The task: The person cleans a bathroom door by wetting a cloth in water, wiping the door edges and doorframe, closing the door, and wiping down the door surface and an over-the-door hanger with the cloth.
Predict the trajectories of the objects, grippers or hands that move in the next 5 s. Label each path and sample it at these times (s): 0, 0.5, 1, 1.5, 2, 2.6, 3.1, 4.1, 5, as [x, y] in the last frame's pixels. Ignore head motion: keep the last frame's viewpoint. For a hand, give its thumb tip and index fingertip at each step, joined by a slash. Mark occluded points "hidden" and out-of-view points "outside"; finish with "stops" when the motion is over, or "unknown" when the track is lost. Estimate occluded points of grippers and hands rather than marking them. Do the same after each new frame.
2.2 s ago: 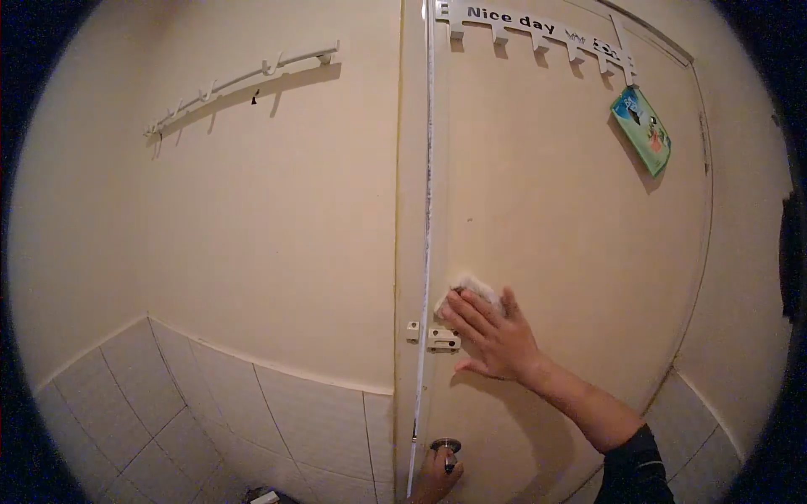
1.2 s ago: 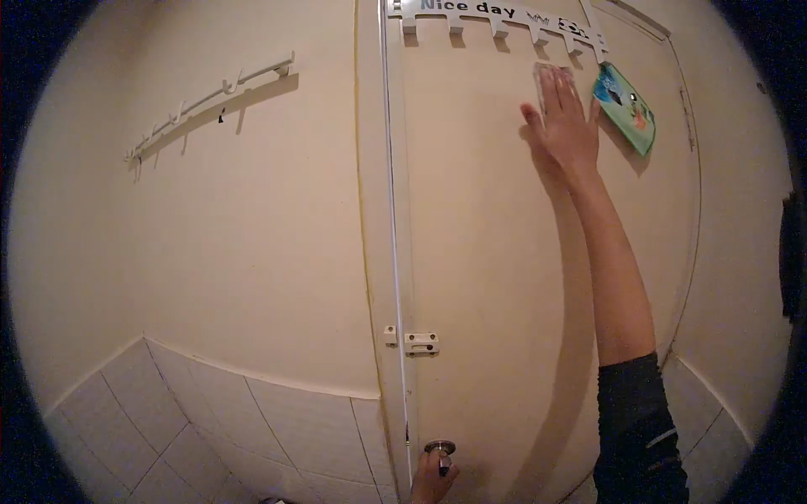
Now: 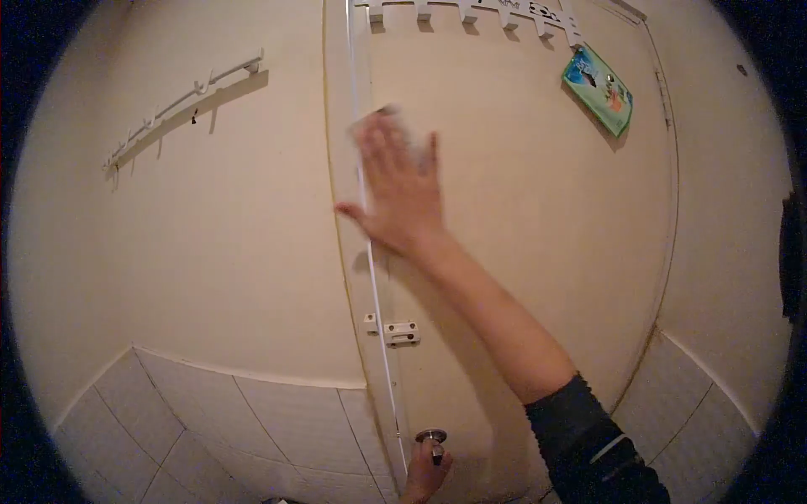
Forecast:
white cleaning cloth: [385, 134] [618, 181] [453, 189] [556, 214] [555, 231] [433, 276] [623, 270] [666, 218] [665, 174]
right hand: [356, 195]/[382, 125] [575, 191]/[605, 165] [422, 255]/[444, 188] [511, 255]/[550, 209] [524, 274]/[548, 228] [397, 345]/[417, 274] [595, 293]/[617, 265] [641, 230]/[663, 210] [639, 183]/[656, 162]

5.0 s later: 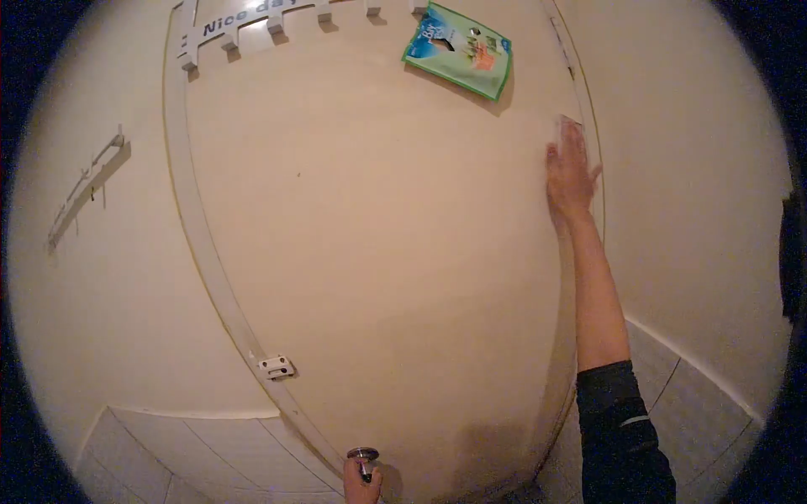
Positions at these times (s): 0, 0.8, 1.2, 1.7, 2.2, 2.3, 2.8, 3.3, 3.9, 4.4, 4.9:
white cleaning cloth: [571, 132] [383, 93] [517, 95] [556, 143] [384, 174] [500, 147] [387, 308] [598, 257] [589, 134] [583, 268] [575, 167]
green and blue plastic pouch: [459, 50] [459, 50] [482, 41] [448, 56] stops
right hand: [538, 150]/[558, 120] [354, 145]/[366, 88] [496, 117]/[515, 84] [517, 167]/[545, 132] [368, 244]/[377, 173] [472, 196]/[492, 147] [382, 371]/[387, 311] [557, 280]/[587, 253] [563, 157]/[581, 127] [549, 300]/[573, 265] [547, 210]/[569, 171]

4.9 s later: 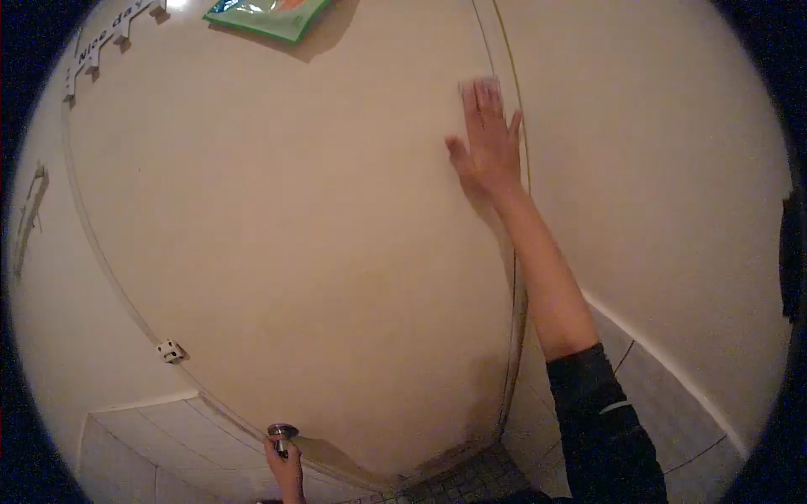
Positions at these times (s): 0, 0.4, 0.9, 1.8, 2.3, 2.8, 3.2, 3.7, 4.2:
white cleaning cloth: [480, 96] [483, 338] [435, 263] [419, 377] [329, 276] [274, 241] [325, 393] [268, 366] [168, 275]
right hand: [445, 155]/[472, 102] [461, 364]/[469, 329] [409, 329]/[415, 276] [403, 405]/[398, 375] [320, 351]/[308, 298] [303, 316]/[258, 278] [357, 414]/[314, 409] [302, 406]/[257, 384] [200, 340]/[160, 308]

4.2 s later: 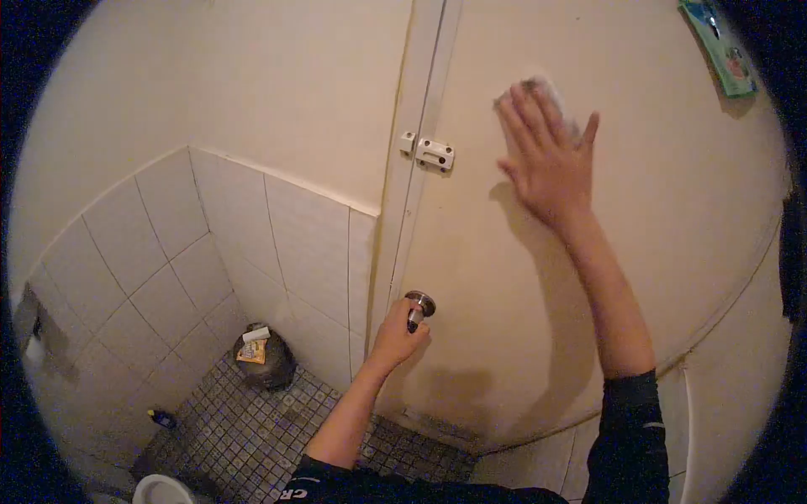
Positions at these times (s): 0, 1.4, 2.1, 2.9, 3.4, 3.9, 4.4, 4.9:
white cleaning cloth: [537, 107] [430, 246] [433, 259] [421, 246] [421, 226] [518, 209] [427, 96] [420, 98]
right hand: [496, 177]/[497, 118] [417, 291]/[408, 252] [428, 297]/[412, 263] [407, 282]/[397, 246] [409, 270]/[394, 230] [506, 239]/[495, 205] [430, 153]/[401, 115] [421, 173]/[400, 124]

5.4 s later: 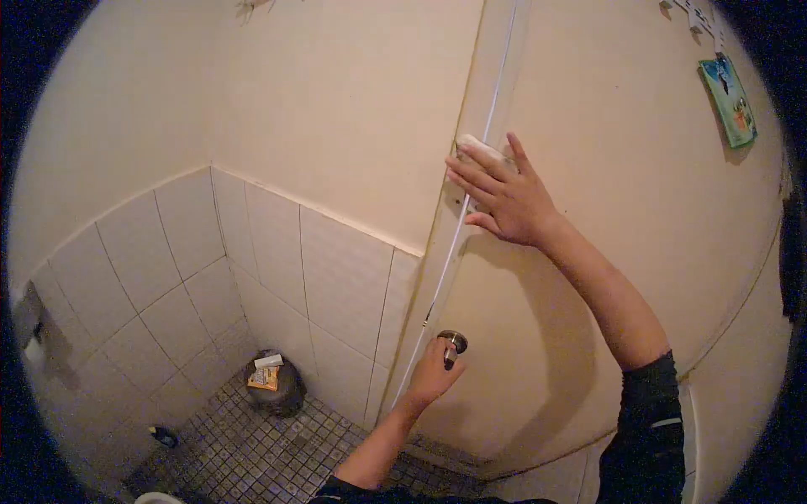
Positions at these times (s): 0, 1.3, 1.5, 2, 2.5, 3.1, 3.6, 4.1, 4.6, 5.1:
white cleaning cloth: [480, 156] [498, 162] [551, 4] [551, 229] [624, 68] [639, 170] [547, 383] [677, 274] [736, 227] [652, 362]
left hand: [461, 363]/[449, 348] [461, 366]/[449, 348] [461, 366]/[449, 349] [459, 364]/[448, 348] [458, 366]/[449, 349] [457, 362]/[449, 349] [457, 365]/[448, 350] [452, 364]/[446, 352] [448, 362]/[445, 351] [443, 360]/[440, 349]
right hand: [473, 225]/[459, 174] [507, 220]/[481, 170] [539, 50]/[532, 7] [536, 298]/[529, 240] [591, 125]/[600, 73] [612, 223]/[623, 175] [531, 403]/[538, 376] [637, 298]/[668, 275] [704, 244]/[730, 225] [620, 368]/[650, 352]

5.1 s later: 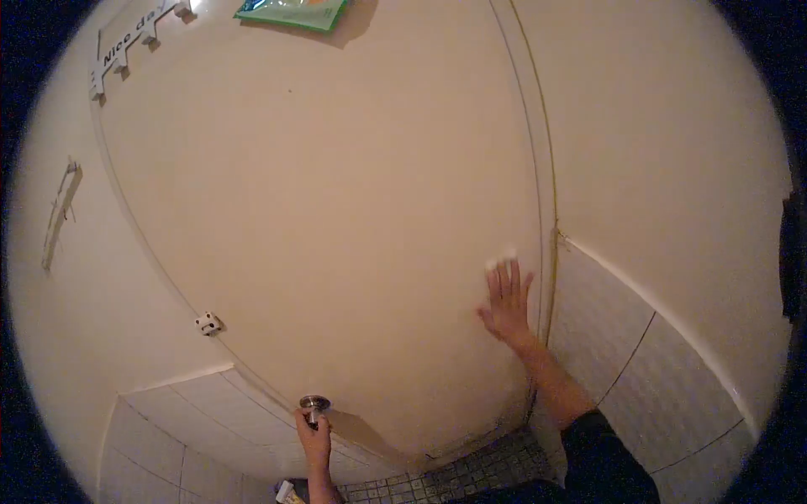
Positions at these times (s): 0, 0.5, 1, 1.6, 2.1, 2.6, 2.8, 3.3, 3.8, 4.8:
white cleaning cloth: [502, 267] [499, 102] [513, 267] [481, 340] [555, 475] outside outside outside hidden hidden
left hand: [321, 419]/[311, 413] [321, 417]/[312, 411] [322, 417]/[312, 410] [322, 417]/[312, 410] [321, 446]/[288, 437] outside outside outside unknown
right hand: [473, 302]/[488, 263] [462, 147]/[488, 101] [476, 298]/[500, 263] [484, 360]/[475, 343] [572, 458]/[554, 461] outside outside outside unknown

